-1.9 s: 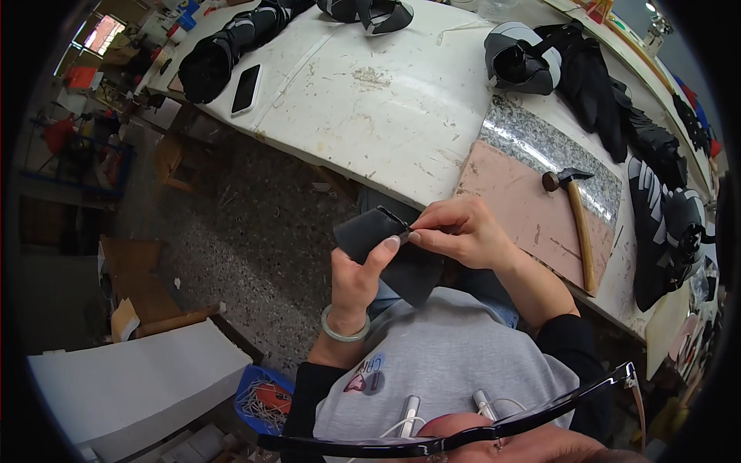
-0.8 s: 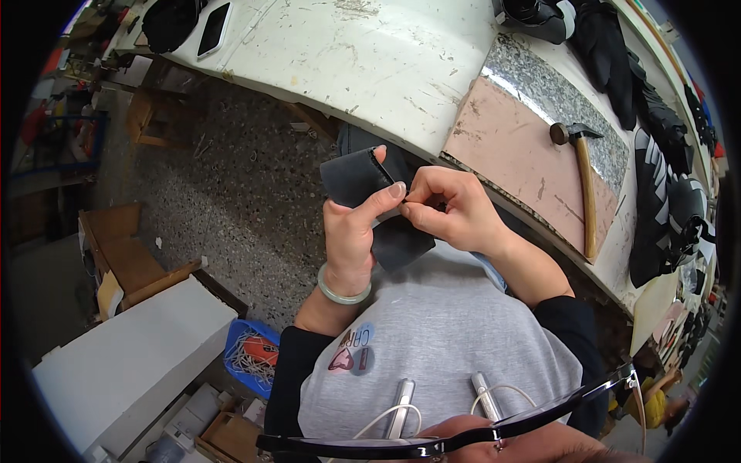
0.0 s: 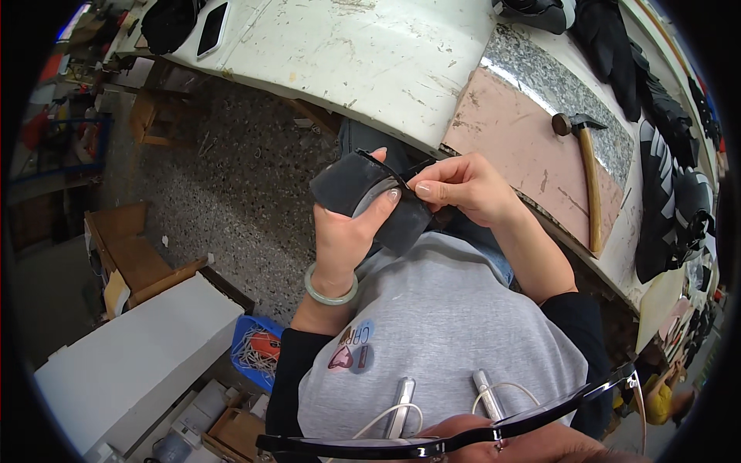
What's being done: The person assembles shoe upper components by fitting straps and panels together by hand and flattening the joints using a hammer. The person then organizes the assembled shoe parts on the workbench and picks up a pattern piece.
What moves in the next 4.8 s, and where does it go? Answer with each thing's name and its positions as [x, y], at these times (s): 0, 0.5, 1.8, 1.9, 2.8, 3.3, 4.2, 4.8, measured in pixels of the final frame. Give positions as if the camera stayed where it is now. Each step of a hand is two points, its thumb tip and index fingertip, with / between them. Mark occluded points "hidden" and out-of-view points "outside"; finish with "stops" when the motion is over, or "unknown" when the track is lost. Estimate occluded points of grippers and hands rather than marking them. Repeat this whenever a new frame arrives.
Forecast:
black and grey shoe upper: [370, 199] [367, 188] [365, 182] [369, 182] [376, 196] [373, 193] [389, 202] [369, 197]
left hand: [394, 191]/[382, 159] [398, 184]/[388, 162] [392, 181]/[387, 153] [398, 184]/[387, 153] [406, 206]/[403, 173] [399, 196]/[395, 170] [406, 201]/[400, 167] [384, 201]/[363, 157]
right hand: [421, 185]/[409, 187] [417, 188]/[418, 177] [414, 181]/[409, 183] [421, 182]/[415, 182] [421, 210]/[422, 206] [430, 193]/[420, 196] [424, 196]/[426, 200] [407, 176]/[406, 185]

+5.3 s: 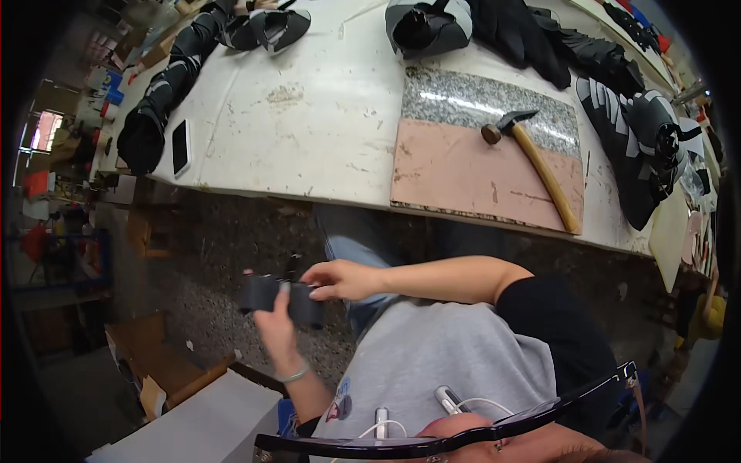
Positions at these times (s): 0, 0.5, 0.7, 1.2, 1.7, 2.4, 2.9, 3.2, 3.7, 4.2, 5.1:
black and grey shoe upper: [281, 297] [392, 201] [396, 201] [391, 195] [397, 199] [398, 202] [394, 208] [410, 215] [485, 79] [428, 19] [425, 21]
wooden-handled hammer: [536, 160] [523, 143] [522, 142] [486, 186] [485, 176] [461, 172] [514, 147] [523, 151] stops
left hand: [283, 291]/[257, 273] [401, 201]/[391, 188] [406, 194]/[393, 183] [403, 190]/[384, 177] [397, 183]/[383, 193] [398, 184]/[386, 189] [393, 190]/[389, 198] [390, 211]/[397, 233] [361, 224]/[388, 208] [377, 228]/[385, 218] [356, 217]/[364, 206]
right hand: [311, 295]/[304, 283] [515, 156]/[521, 136] [514, 144]/[521, 127] [468, 195]/[461, 182] [461, 183]/[453, 166] [440, 176]/[428, 161] [500, 146]/[503, 137] [458, 206]/[457, 184] [503, 51]/[480, 36] [421, 68]/[415, 65] [278, 51]/[289, 36]

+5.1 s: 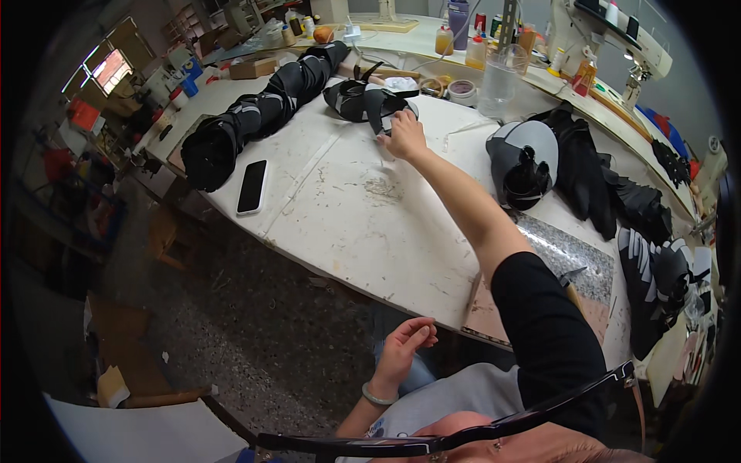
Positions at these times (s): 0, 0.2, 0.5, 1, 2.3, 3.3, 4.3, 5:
black and grey shoe upper: [390, 110] [392, 117] [406, 266] [423, 339] [423, 354] [438, 359] [422, 365] [428, 370]
left hand: [424, 330]/[431, 321] [410, 327]/[416, 318] [403, 315]/[406, 267] [437, 340]/[427, 319] [421, 351]/[416, 336] [455, 364]/[449, 340] [431, 352]/[422, 340] [431, 355]/[424, 341]
right hand: [381, 137]/[394, 126] [386, 136]/[387, 127] [430, 284]/[419, 261] [460, 353]/[451, 331] [447, 365]/[444, 359] [460, 358]/[464, 357] [449, 354]/[442, 353] [448, 348]/[444, 341]

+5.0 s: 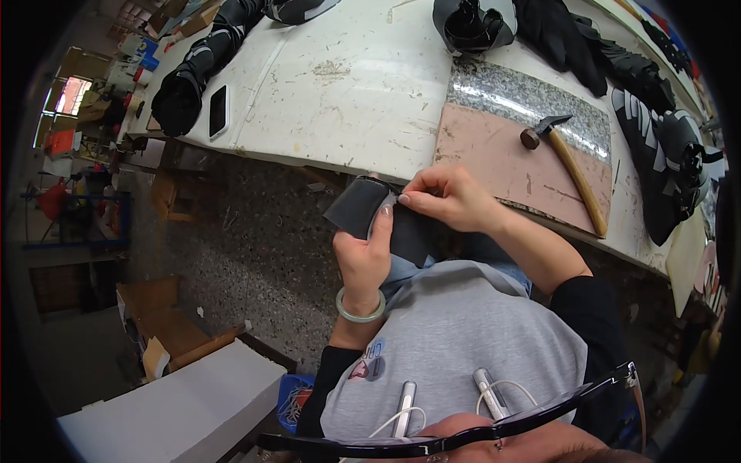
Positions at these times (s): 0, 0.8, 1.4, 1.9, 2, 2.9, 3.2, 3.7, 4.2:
wooden-handled hammer: [570, 163] [570, 163] [548, 144] [513, 178] [513, 179] [498, 156] [505, 147] [574, 149] [574, 149]
black and grey shoe upper: [377, 219] [412, 189] [416, 173] [416, 174] [414, 175] [424, 182] [423, 182] [421, 179] [364, 21]
left hand: [386, 206]/[379, 193] [426, 192]/[416, 185] [443, 177]/[424, 152] [443, 175]/[428, 152] [441, 170]/[430, 155] [438, 172]/[427, 168] [438, 170]/[426, 166] [388, 166]/[411, 154] [332, 129]/[333, 124]
right hand: [407, 198]/[404, 193] [464, 184]/[460, 163] [538, 157]/[546, 136] [498, 182]/[491, 173] [498, 181]/[492, 172] [478, 157]/[469, 142] [494, 153]/[490, 130] [456, 188]/[452, 178] [382, 20]/[368, 11]

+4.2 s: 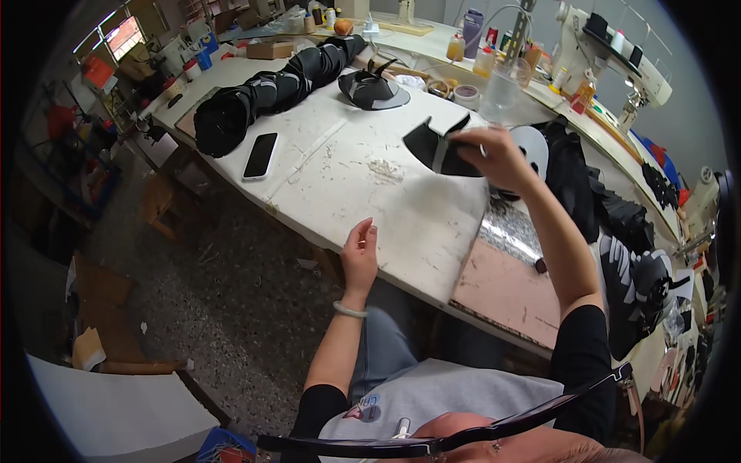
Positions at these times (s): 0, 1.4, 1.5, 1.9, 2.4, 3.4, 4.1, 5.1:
black and grey shoe upper: [446, 148] [453, 170] stops
black and grey shoe upper: [369, 89] [392, 283] [394, 292] [393, 326] [387, 327] [392, 328] [404, 330] [397, 322]
left hand: [375, 229]/[374, 223] [411, 332]/[409, 285] [421, 336]/[416, 298] [408, 314]/[403, 293] [411, 323]/[399, 293] [400, 321]/[398, 299] [406, 313]/[412, 311] [418, 323]/[409, 312]
right hand: [462, 155]/[455, 142] [432, 301]/[421, 294] [438, 314]/[427, 307] [438, 311]/[424, 308] [424, 320]/[415, 320] [418, 330]/[419, 328] [429, 340]/[436, 339] [432, 325]/[423, 324]

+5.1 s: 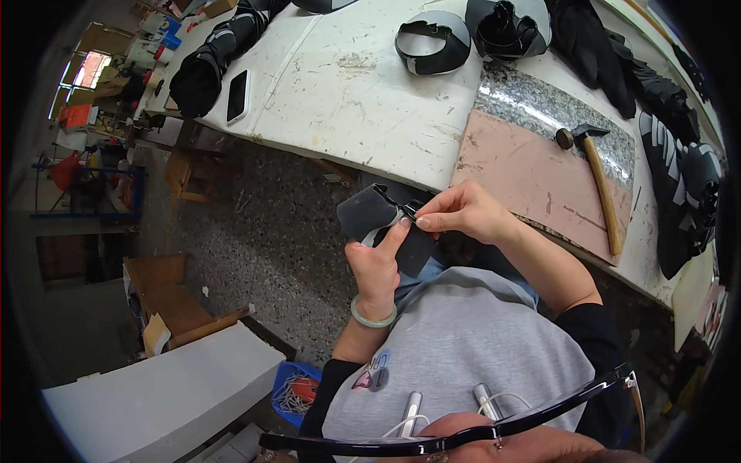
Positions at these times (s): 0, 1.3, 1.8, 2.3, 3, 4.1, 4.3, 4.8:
wooden-handled hammer: [599, 176] [599, 176] [599, 176] [599, 176] [599, 176] [599, 176] [598, 165] [569, 205]
black and grey shoe upper: [386, 223] [426, 244] [414, 240] [391, 234] [405, 237] [482, 202] stops
left hand: [406, 222]/[394, 210] [384, 216]/[420, 215] [392, 228]/[414, 216] [419, 246]/[396, 207] [424, 245]/[399, 199] [489, 196]/[481, 184] stops
right hand: [422, 223]/[416, 223] [447, 247]/[449, 246] [437, 250]/[445, 251] [431, 244]/[431, 246] [432, 215]/[434, 229] [515, 219]/[519, 201] [596, 158]/[609, 143] [545, 207]/[546, 195]

